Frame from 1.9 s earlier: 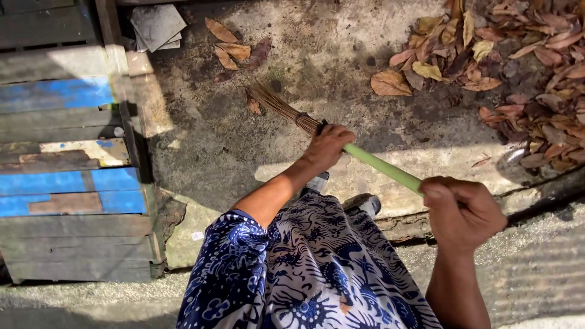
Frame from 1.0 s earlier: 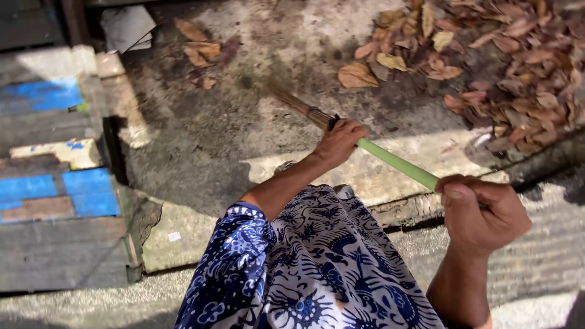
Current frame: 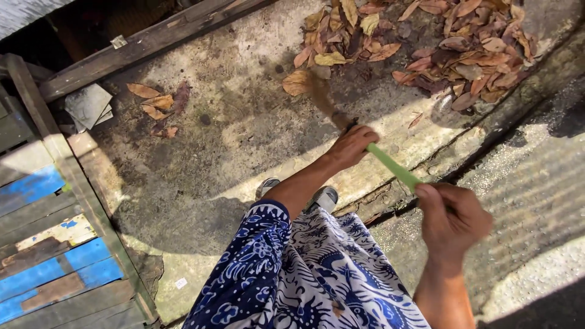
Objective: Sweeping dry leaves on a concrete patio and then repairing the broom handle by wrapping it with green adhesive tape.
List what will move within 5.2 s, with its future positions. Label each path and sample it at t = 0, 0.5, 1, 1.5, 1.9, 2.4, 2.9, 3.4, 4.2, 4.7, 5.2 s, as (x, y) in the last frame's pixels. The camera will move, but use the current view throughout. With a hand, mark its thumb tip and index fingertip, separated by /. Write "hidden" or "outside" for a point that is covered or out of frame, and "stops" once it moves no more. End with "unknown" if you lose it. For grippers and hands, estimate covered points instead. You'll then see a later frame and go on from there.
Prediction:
stick broom with green handle: (367, 144) (361, 133) (308, 145) (289, 146) (296, 145) (297, 150) (248, 148) (242, 157) (261, 163) (371, 143) (369, 153)
large orange dry leaf: (297, 82) (243, 101) (217, 111) (170, 123) (151, 128) (151, 128) (151, 128) (82, 177) (160, 150) stops
yellow dry leaf: (330, 58) (330, 58) (330, 58) (330, 58) (330, 58) (330, 58) (330, 58) (330, 58) (330, 58) (313, 70) (296, 82)
pinkish-orange dry leaf: (302, 57) (302, 57) (302, 57) (302, 57) (302, 57) (302, 57) (302, 57) (302, 57) (302, 57) (302, 57) (291, 50)
grey-brown dry leaf: (321, 71) (296, 76) (236, 88) (177, 99) (148, 108) (157, 98) (157, 98) (69, 162) (160, 125) stops
left hand: (367, 150)/(374, 146) (355, 134)/(367, 128) (311, 146)/(318, 140) (301, 149)/(307, 141) (303, 140)/(314, 137) (303, 148)/(313, 146) (261, 142)/(269, 141) (252, 148)/(263, 147) (270, 162)/(277, 155) (368, 139)/(374, 141) (355, 153)/(369, 153)
right hand: (426, 187)/(429, 190) (464, 196)/(448, 197) (375, 172)/(372, 175) (340, 160)/(338, 167) (374, 187)/(372, 192) (353, 175)/(353, 184) (289, 164)/(289, 170) (299, 189)/(295, 193) (304, 178)/(304, 182) (433, 212)/(427, 217) (488, 210)/(469, 211)

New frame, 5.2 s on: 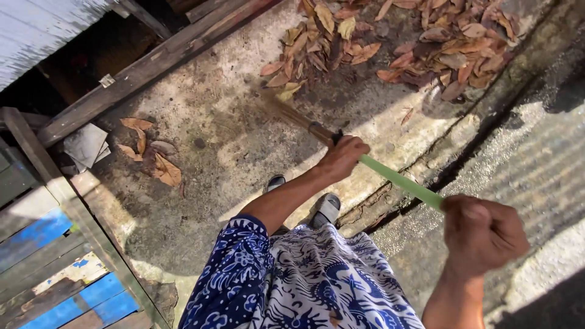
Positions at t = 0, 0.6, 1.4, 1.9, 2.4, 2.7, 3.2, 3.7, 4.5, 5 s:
stick broom with green handle: (361, 157) (346, 152) (331, 150) (287, 166) (236, 191) (213, 194) (276, 175) (302, 178) (327, 172) (321, 168)
large orange dry leaf: (167, 171) (167, 171) (167, 171) (167, 171) (167, 171) (84, 230) (115, 204) stops
yellow dry leaf: (289, 90) (265, 94) (285, 99) (285, 99) (285, 99) (285, 99) (285, 99) (250, 121) (198, 181) (169, 213)
reddish-brown dry leaf: hidden (266, 88) (224, 113) (188, 155) (157, 184) (91, 261) (120, 242) stops
grey-brown dry leaf: (163, 147) (163, 147) (163, 147) (163, 147) (163, 147) (128, 193) (154, 174) stops
left hand: (351, 157)/(365, 155) (338, 153)/(350, 151) (332, 148)/(343, 148) (296, 167)/(301, 159) (252, 187)/(254, 181) (230, 184)/(236, 177) (294, 165)/(301, 161) (302, 173)/(314, 166) (328, 164)/(338, 162) (323, 159)/(334, 160)
right hand: (481, 208)/(463, 209) (457, 181)/(443, 189) (434, 186)/(423, 194) (370, 174)/(366, 182) (271, 179)/(274, 189) (252, 200)/(254, 206) (332, 217)/(333, 220) (381, 198)/(378, 203) (439, 217)/(427, 217) (411, 203)/(403, 214)

